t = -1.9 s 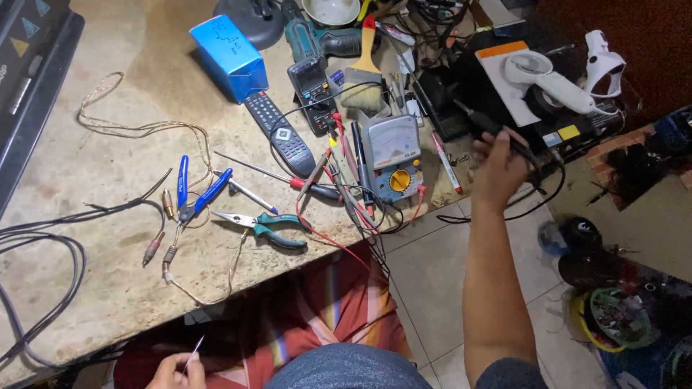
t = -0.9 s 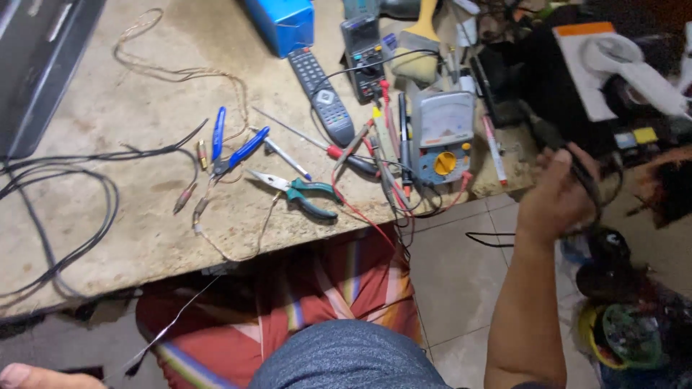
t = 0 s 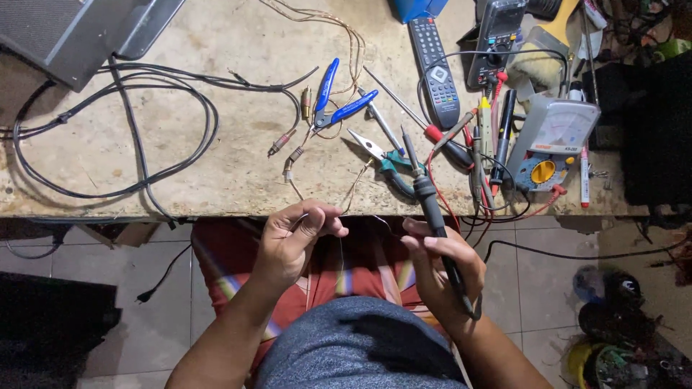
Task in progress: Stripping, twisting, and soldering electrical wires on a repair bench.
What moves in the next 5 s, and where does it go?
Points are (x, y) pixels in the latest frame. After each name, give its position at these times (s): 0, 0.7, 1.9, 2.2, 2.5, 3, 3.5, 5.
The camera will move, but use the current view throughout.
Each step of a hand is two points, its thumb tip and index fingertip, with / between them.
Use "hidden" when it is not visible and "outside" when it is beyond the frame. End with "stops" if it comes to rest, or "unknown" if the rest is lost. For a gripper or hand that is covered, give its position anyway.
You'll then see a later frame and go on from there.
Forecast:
black soldering iron: (430, 207) (411, 193) (406, 201) stops
thin silver solder wire: (339, 246) (324, 249) (307, 227) (308, 230) (308, 227) (311, 228) stops
left hand: (319, 214)/(340, 215) (374, 205)/(375, 203) (336, 156)/(332, 158) (337, 155)/(332, 158) (337, 153)/(333, 156) stops
right hand: (406, 249)/(428, 246) (385, 216)/(399, 220) (411, 230)/(419, 213) (409, 229)/(417, 212) (409, 227)/(417, 210) (414, 225)/(417, 209) stops

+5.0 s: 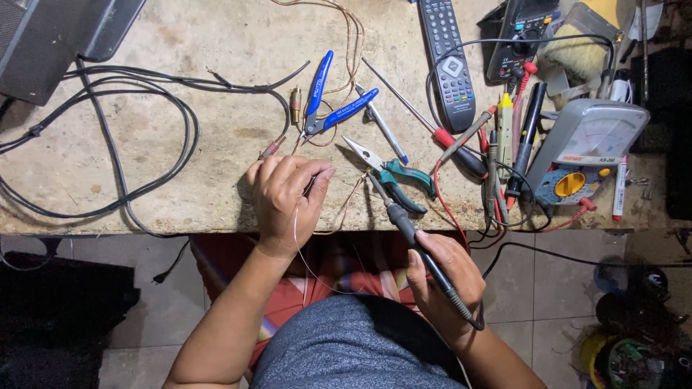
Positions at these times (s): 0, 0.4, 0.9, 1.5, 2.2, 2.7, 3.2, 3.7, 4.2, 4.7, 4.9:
black soldering iron: (403, 224) (405, 223) (404, 225) (404, 225) (404, 225) (411, 223) (405, 224) (405, 224) (527, 229) (477, 229) (437, 218)
thin silver solder wire: (301, 253) (299, 252) (298, 253) (301, 254) (301, 253) (301, 253) (305, 253) (297, 252) (272, 247) (275, 248) (283, 252)
left hand: (332, 169)/(328, 168) (333, 170)/(329, 168) (333, 169)/(332, 168) (336, 169)/(332, 167) (336, 169)/(334, 169) (337, 170)/(334, 168) (342, 170)/(336, 171) (332, 167)/(332, 166) (312, 168)/(309, 166) (337, 172)/(336, 170) (341, 172)/(338, 173)
right hand: (411, 255)/(419, 237) (413, 255)/(419, 236) (410, 255)/(416, 239) (411, 254)/(414, 238) (411, 254)/(415, 239) (419, 256)/(424, 239) (413, 254)/(418, 237) (415, 254)/(419, 238) (538, 267)/(549, 247) (493, 246)/(494, 229) (449, 236)/(454, 220)

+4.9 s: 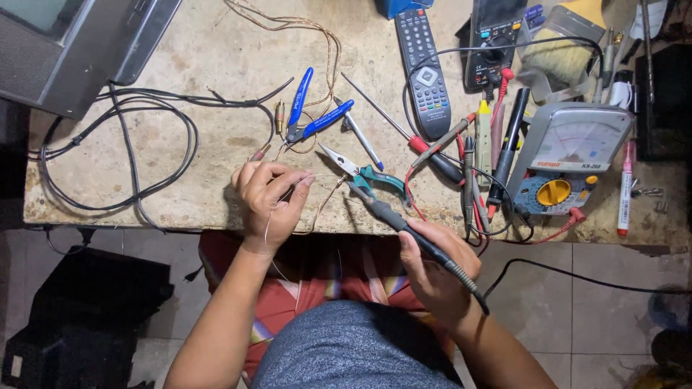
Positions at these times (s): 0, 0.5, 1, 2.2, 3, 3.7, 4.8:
black soldering iron: (394, 220) (381, 216) (378, 218) (377, 219) (630, 251) outside hidden
thin silver solder wire: (268, 251) (278, 250) (287, 250) (287, 251) (237, 245) (292, 264) (292, 264)
left hand: (311, 176)/(309, 177) (309, 176)/(308, 176) (314, 174)/(311, 175) (312, 172)/(310, 174) (256, 164)/(258, 161) (204, 161)/(210, 141) (323, 191)/(321, 189)
right hand: (404, 238)/(410, 223) (384, 230)/(389, 221) (382, 236)/(390, 224) (381, 237)/(389, 224) (647, 289)/(657, 277) outside (362, 197)/(381, 195)

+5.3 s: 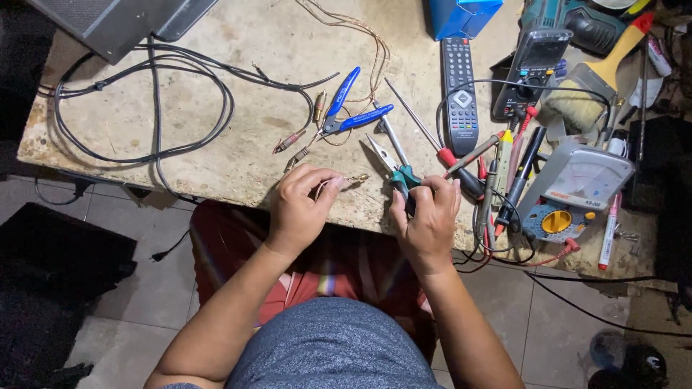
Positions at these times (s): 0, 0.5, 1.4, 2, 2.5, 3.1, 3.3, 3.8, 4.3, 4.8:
teal needle-nose pliers: (400, 176) (397, 178) (390, 184) stops
thin copper-colored cable: (370, 31) (370, 33) (354, 33) (356, 32) (332, 51) (355, 39) (349, 39) (345, 35) (348, 32) (341, 30)
metal plug barrel with spring: (298, 157) (298, 157) (302, 164) (301, 154) (309, 117) (324, 51) (324, 51) (324, 51) hidden hidden
small metal RCA plug tip: (358, 178) (356, 178) (358, 198) (358, 198) (333, 185) (316, 158) (318, 165) (311, 163) (304, 166) (297, 169)
left hand: (340, 179)/(341, 177) (338, 182)/(337, 179) (310, 172)/(301, 157) (304, 171)/(296, 149) (312, 161)/(316, 152) (325, 163)/(320, 155) (323, 170)/(320, 159) (313, 161)/(308, 139) (303, 147)/(297, 131) (280, 164)/(284, 148)
right hand: (394, 194)/(411, 197) (386, 194)/(406, 189) (378, 208)/(380, 200) (323, 149)/(308, 147) (347, 55)/(348, 46) (325, 150)/(324, 139) (323, 159)/(319, 145) (319, 145)/(314, 138) (336, 155)/(341, 147) (318, 159)/(306, 153)

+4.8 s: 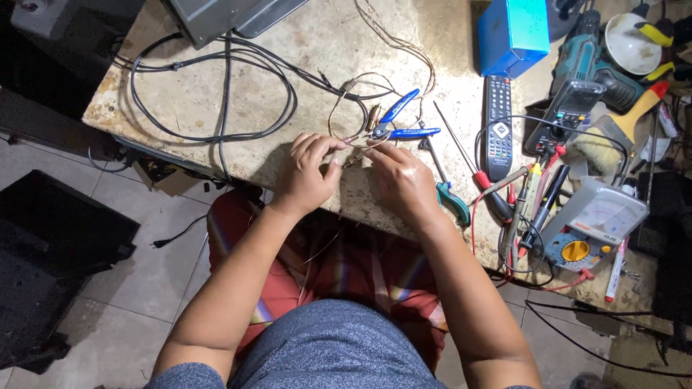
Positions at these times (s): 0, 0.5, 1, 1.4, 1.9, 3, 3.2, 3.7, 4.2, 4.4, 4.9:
thin copper-colored cable: (419, 52) (420, 54) (420, 55) (420, 55) (421, 54) (376, 27) (377, 21) (416, 52) (407, 47) (409, 54) (412, 48)
metal plug barrel with spring: hidden hidden hidden hidden hidden (361, 57) (362, 77) (364, 128) (365, 178) stops
small metal RCA plug tip: (366, 167) (358, 169) (355, 182) (349, 187) (349, 187) (349, 187) (349, 187) hidden hidden hidden hidden
left hand: (333, 163)/(343, 147) (338, 169)/(341, 160) (335, 163)/(338, 162) (335, 164)/(340, 161) (363, 151)/(362, 149) (344, 135)/(351, 101) (381, 64)/(378, 53) (392, 125)/(394, 126) (435, 100)/(432, 104) (446, 125)/(436, 123) (378, 127)/(380, 118)
right hand: (373, 162)/(363, 155) (369, 172)/(367, 170) (369, 187)/(369, 182) (377, 189)/(375, 182) (386, 156)/(387, 140) (393, 42)/(386, 33) (391, 43)/(384, 35) (466, 21)/(465, 12) (381, 177)/(380, 166) (409, 175)/(436, 164) (379, 168)/(385, 163)

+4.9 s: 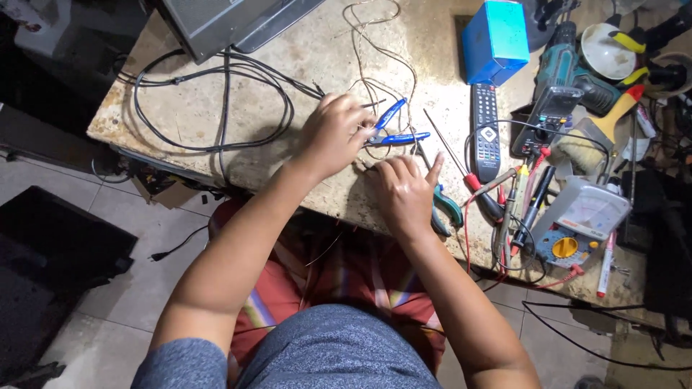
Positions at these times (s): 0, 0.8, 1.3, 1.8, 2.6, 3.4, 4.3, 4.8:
teal needle-nose pliers: (439, 197) (439, 197) (439, 197) (439, 197) (418, 195) (404, 199) (418, 210) (425, 208)
metal plug barrel with spring: (359, 178) (360, 173) (358, 171) (356, 173) (500, 127) (478, 183) (499, 193) (497, 199)
small metal RCA plug tip: hidden (355, 175) (355, 177) (355, 178) (484, 120) (434, 176) (449, 186) (451, 194)
left hand: (371, 134)/(372, 126) (351, 176)/(353, 170) (353, 181)/(354, 172) (348, 183)/(351, 173) (412, 204)/(404, 190) (397, 209)/(385, 199) (409, 218)/(403, 205) (411, 222)/(415, 195)
right hand: (372, 173)/(379, 168) (373, 183)/(377, 175) (368, 184)/(372, 174) (364, 187)/(367, 177) (494, 135)/(495, 128) (443, 189)/(447, 180) (453, 198)/(460, 188) (464, 203)/(455, 196)

